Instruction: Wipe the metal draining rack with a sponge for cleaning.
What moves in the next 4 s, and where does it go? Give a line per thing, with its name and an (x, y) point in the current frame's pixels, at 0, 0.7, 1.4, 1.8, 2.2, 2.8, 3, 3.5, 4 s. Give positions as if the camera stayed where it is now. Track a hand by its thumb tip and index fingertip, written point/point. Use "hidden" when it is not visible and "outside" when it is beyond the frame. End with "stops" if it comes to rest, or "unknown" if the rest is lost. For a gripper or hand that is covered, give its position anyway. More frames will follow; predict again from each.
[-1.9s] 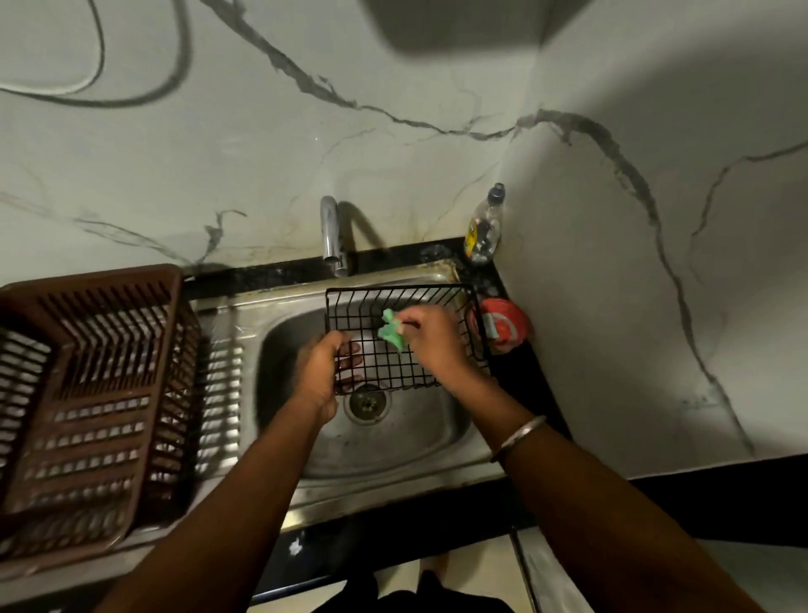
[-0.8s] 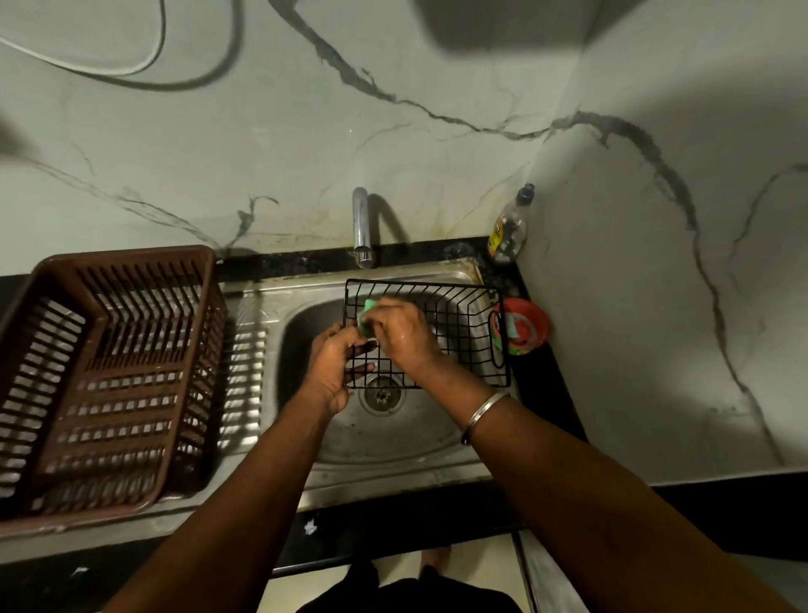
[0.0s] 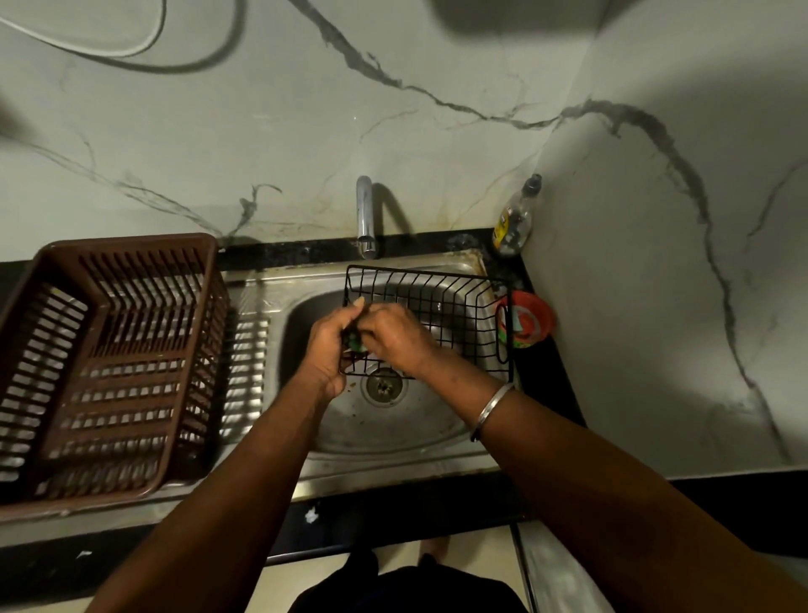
green sponge: (357, 341) (375, 303) (378, 300) (378, 304) (369, 321) (373, 353) (376, 350) (380, 352) (382, 357)
left hand: (365, 303)/(375, 311) (372, 296)/(386, 312) (379, 301)/(392, 318) (374, 301)/(390, 321) (370, 292)/(388, 305) (374, 289)/(389, 310) (375, 291)/(390, 315) (370, 286)/(389, 311) (379, 281)/(392, 302)
right hand: (362, 333)/(359, 331) (379, 313)/(375, 314) (379, 303)/(379, 305) (388, 308)/(386, 305) (374, 322)/(377, 322) (369, 350)/(372, 350) (375, 346)/(377, 348) (381, 347)/(383, 349) (392, 350)/(396, 355)

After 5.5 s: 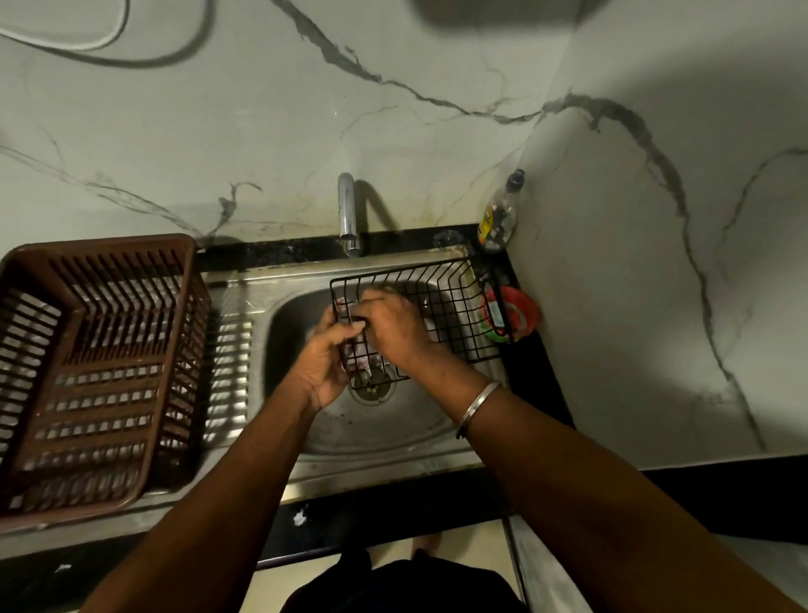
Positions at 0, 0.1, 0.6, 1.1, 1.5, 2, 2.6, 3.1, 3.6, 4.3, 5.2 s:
black wire draining rack: (420, 320) (422, 321) (411, 328) (409, 320) (410, 319) (410, 320) (407, 316) (406, 317) (406, 319) (404, 315) (405, 308)
green sponge: hidden hidden (349, 333) (370, 299) (376, 296) (396, 294) (399, 284) (419, 274) (420, 271) (397, 297) (393, 320)
left hand: (366, 330)/(367, 309) (363, 324)/(368, 312) (339, 313)/(361, 319) (343, 312)/(362, 315) (343, 310)/(359, 313) (342, 308)/(358, 310) (337, 310)/(350, 308) (334, 308)/(340, 307) (332, 311)/(341, 309) (332, 305)/(343, 304) (338, 299)/(342, 299)
right hand: (365, 325)/(357, 317) (364, 330)/(357, 322) (358, 336)/(344, 322) (373, 300)/(369, 297) (382, 297)/(380, 295) (401, 288)/(402, 282) (407, 284)/(405, 279) (425, 273)/(422, 268) (424, 273)/(424, 265) (401, 296)/(400, 285) (392, 316)/(390, 308)

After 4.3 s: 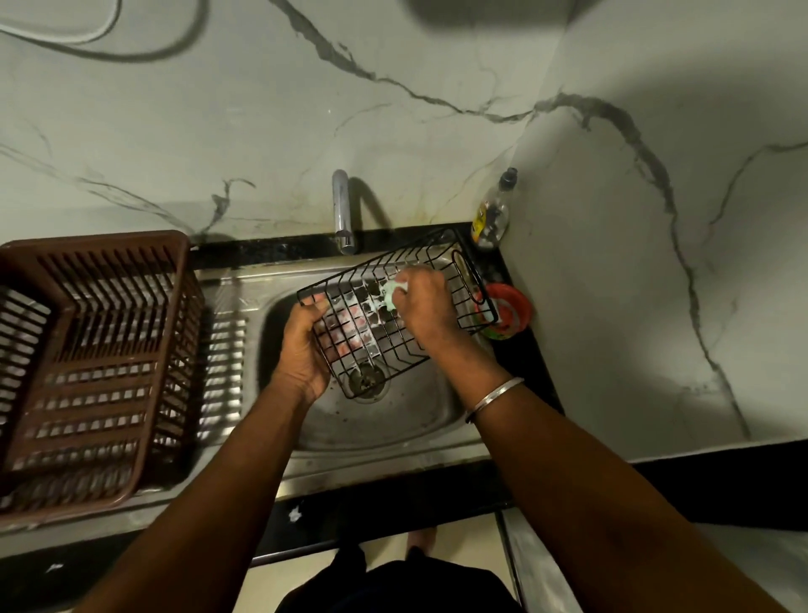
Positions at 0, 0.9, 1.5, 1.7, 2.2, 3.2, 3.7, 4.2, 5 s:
black wire draining rack: (398, 311) (398, 304) (398, 299) (400, 297) (404, 297) (397, 297) (402, 306) (410, 309) (414, 296)
green sponge: (390, 293) (387, 316) (361, 336) (368, 333) (336, 315) (380, 327) (389, 286) (376, 284) (375, 293)
left hand: (326, 301)/(337, 300) (331, 295)/(336, 296) (332, 290)/(337, 289) (333, 285)/(338, 287) (335, 283)/(345, 291) (331, 292)/(339, 289) (341, 311)/(339, 297) (349, 320)/(349, 302) (346, 298)/(363, 304)
right hand: (394, 293)/(393, 282) (385, 313)/(383, 304) (365, 340)/(362, 332) (363, 333)/(359, 325) (341, 325)/(340, 324) (379, 317)/(379, 308) (387, 291)/(388, 280) (377, 286)/(377, 277) (388, 301)/(379, 274)

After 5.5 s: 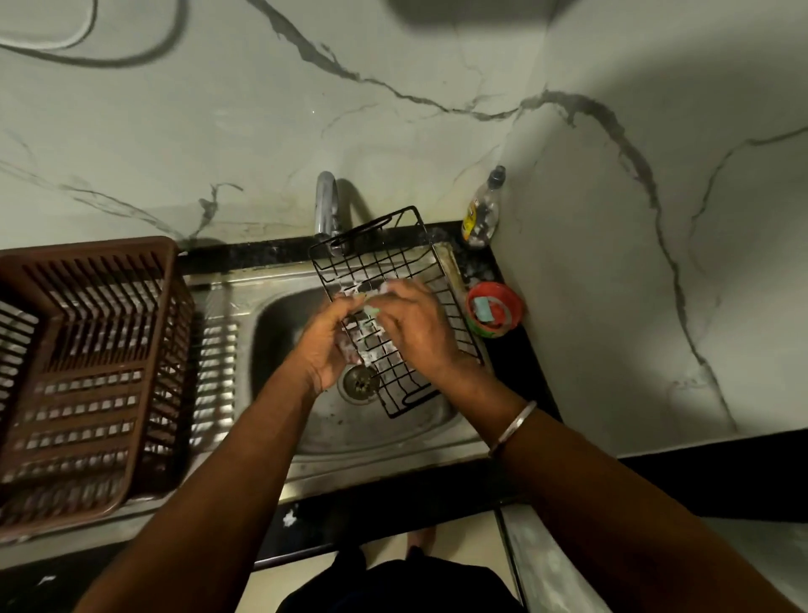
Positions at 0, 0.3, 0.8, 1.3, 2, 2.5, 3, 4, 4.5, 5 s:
green sponge: (374, 303) (376, 291) (372, 296) (373, 289) (360, 276) (362, 265) (367, 254) (385, 246) (385, 249) (365, 259)
right hand: (380, 311)/(370, 301) (385, 303)/(381, 272) (371, 303)/(374, 294) (379, 286)/(385, 276) (367, 297)/(369, 284) (360, 286)/(362, 275) (362, 272)/(365, 269) (384, 261)/(386, 256) (386, 258)/(389, 255) (374, 280)/(375, 268)

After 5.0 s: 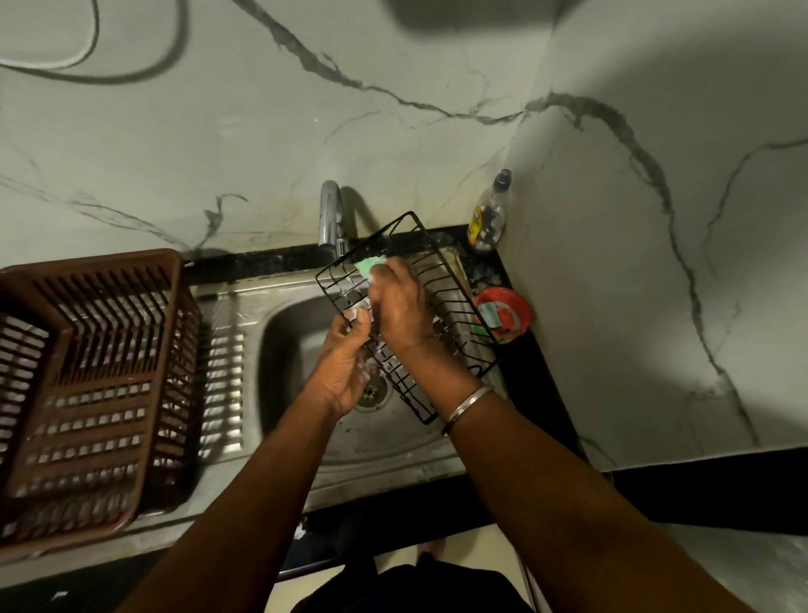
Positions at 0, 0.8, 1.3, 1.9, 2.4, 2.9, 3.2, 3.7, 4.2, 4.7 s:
black wire draining rack: (405, 316) (423, 307) (423, 324) (429, 320) (431, 325) (426, 322) (421, 325) (418, 319) (405, 325) (401, 324)
green sponge: (371, 268) (370, 280) (366, 328) (353, 294) (357, 292) (360, 302) (366, 297) (384, 282) (352, 300) (382, 285)
left hand: (373, 308)/(376, 310) (377, 318)/(379, 311) (366, 309)/(367, 309) (345, 295)/(373, 305) (347, 296)/(379, 307) (339, 299)/(369, 308) (335, 298)/(365, 308) (327, 293)/(361, 307) (316, 298)/(344, 309) (313, 299)/(335, 309)
right hand: (380, 289)/(382, 276) (369, 297)/(373, 265) (373, 341)/(351, 308) (354, 316)/(354, 308) (355, 318)/(356, 309) (368, 316)/(365, 304) (369, 315)/(366, 299) (389, 296)/(394, 282) (366, 314)/(357, 298) (392, 300)/(389, 283)

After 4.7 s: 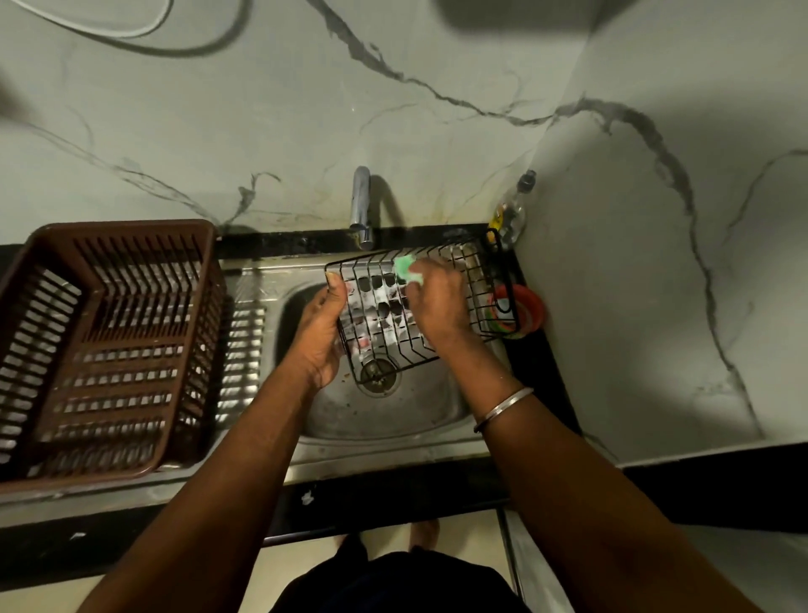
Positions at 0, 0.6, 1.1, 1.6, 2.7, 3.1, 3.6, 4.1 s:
black wire draining rack: (423, 305) (425, 303) (423, 302) (424, 306) (430, 290) (441, 286) (448, 269) (445, 270)
green sponge: (407, 268) (390, 286) (414, 263) (444, 260) (359, 308) (365, 285) (355, 271) (358, 263)
left hand: (345, 270)/(360, 287) (343, 263)/(363, 283) (344, 265)/(362, 285) (348, 264)/(363, 286) (344, 254)/(375, 282) (343, 258)/(382, 277) (348, 252)/(384, 266) (329, 262)/(381, 266)
right hand: (415, 283)/(412, 266) (395, 302)/(393, 286) (411, 277)/(418, 259) (452, 268)/(453, 256) (361, 315)/(359, 313) (366, 304)/(362, 291) (357, 273)/(359, 257) (353, 269)/(364, 255)

